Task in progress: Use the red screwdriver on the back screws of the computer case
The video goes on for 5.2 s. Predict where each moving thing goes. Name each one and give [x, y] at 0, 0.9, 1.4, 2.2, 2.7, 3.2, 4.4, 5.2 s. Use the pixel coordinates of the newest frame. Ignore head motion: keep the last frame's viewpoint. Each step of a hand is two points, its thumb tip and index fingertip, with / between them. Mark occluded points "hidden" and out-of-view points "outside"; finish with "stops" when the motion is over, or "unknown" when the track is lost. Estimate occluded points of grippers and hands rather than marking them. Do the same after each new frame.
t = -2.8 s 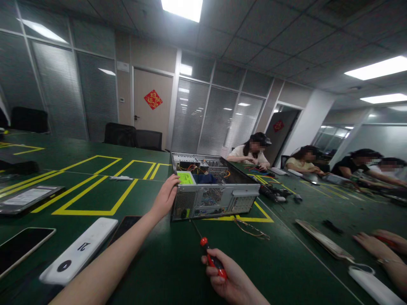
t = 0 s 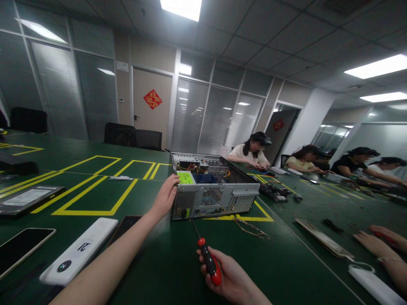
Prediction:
red and black screwdriver: [205, 252] [207, 253] [208, 251] [210, 246] [215, 233] [214, 233] [210, 228] [211, 229]
right hand: [208, 245]/[200, 250] [209, 244]/[202, 250] [208, 246]/[205, 251] [213, 240]/[206, 244] [219, 228]/[210, 229] [216, 227]/[208, 228] [219, 229]/[203, 230] [222, 233]/[202, 226]

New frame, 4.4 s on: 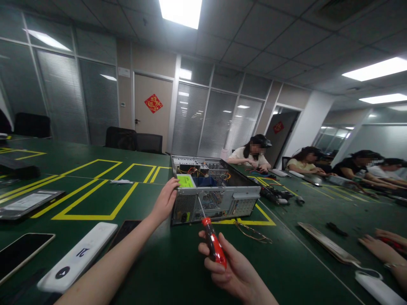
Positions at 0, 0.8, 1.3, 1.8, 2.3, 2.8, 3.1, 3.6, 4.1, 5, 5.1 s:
red and black screwdriver: [210, 232] [211, 233] [203, 236] [187, 259] [186, 260] [185, 261] [187, 258] [181, 263] [184, 259] [183, 260] [178, 260]
right hand: [219, 233]/[203, 235] [222, 237]/[203, 230] [217, 251]/[199, 237] [191, 270]/[183, 266] [191, 271]/[181, 267] [188, 273]/[181, 268] [184, 259]/[181, 265] [189, 285]/[177, 268] [182, 270]/[179, 271] [188, 265]/[177, 256] [188, 283]/[175, 258]

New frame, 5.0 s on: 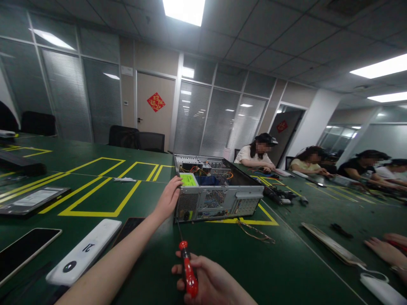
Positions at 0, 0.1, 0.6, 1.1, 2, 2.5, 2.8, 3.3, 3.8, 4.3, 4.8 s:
red and black screwdriver: [186, 258] [181, 258] [186, 257] [187, 256] [203, 238] [211, 234] [213, 235] [214, 235] [218, 233] [214, 236] [215, 236]
right hand: [191, 263]/[180, 254] [191, 280]/[178, 256] [183, 271]/[182, 264] [188, 264]/[180, 262] [201, 249]/[197, 242] [214, 231]/[208, 239] [216, 227]/[208, 236] [218, 227]/[210, 235] [221, 225]/[213, 230] [218, 226]/[207, 230] [218, 226]/[207, 231]

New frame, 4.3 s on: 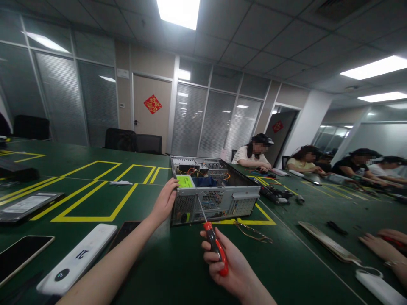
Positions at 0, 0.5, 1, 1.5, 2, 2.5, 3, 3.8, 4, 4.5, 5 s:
red and black screwdriver: [212, 237] [212, 237] [195, 258] [193, 262] [192, 261] [192, 260] [189, 262] [190, 259] stops
right hand: [215, 227]/[204, 232] [215, 228]/[204, 233] [195, 247]/[187, 255] [191, 252]/[184, 259] [190, 251]/[183, 258] [191, 250]/[184, 257] [191, 249]/[179, 258] [189, 254]/[186, 263] [192, 249]/[183, 260] [192, 249]/[186, 261] [191, 250]/[188, 263]

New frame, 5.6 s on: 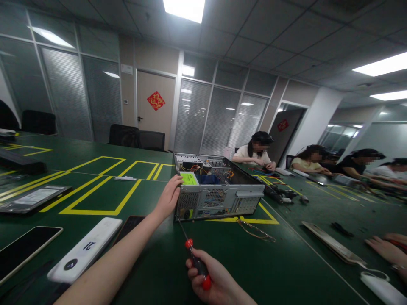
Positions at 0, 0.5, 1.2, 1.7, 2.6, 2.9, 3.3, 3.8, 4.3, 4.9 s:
red and black screwdriver: [193, 254] [195, 254] [194, 254] [198, 237] [198, 237] [197, 238] [199, 233] [194, 230] stops
right hand: [193, 248]/[191, 258] [196, 243]/[191, 255] [196, 245]/[188, 255] [202, 229]/[192, 235] [202, 228]/[192, 237] [199, 228]/[191, 239] [200, 222]/[194, 233] [203, 241]/[188, 226] [202, 229]/[188, 231] [204, 243]/[190, 237]

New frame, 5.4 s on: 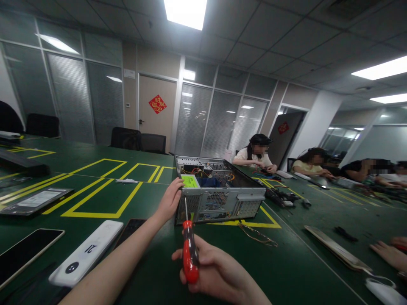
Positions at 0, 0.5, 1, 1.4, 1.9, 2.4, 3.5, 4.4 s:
red and black screwdriver: [189, 237] [197, 233] [197, 235] [198, 242] [217, 254] [217, 256] [215, 256] [214, 258]
right hand: [200, 259]/[184, 235] [205, 244]/[194, 242] [202, 239]/[188, 236] [204, 251]/[193, 249] [224, 263]/[215, 261] [223, 263]/[215, 262] [211, 262]/[210, 256] [211, 274]/[210, 263]

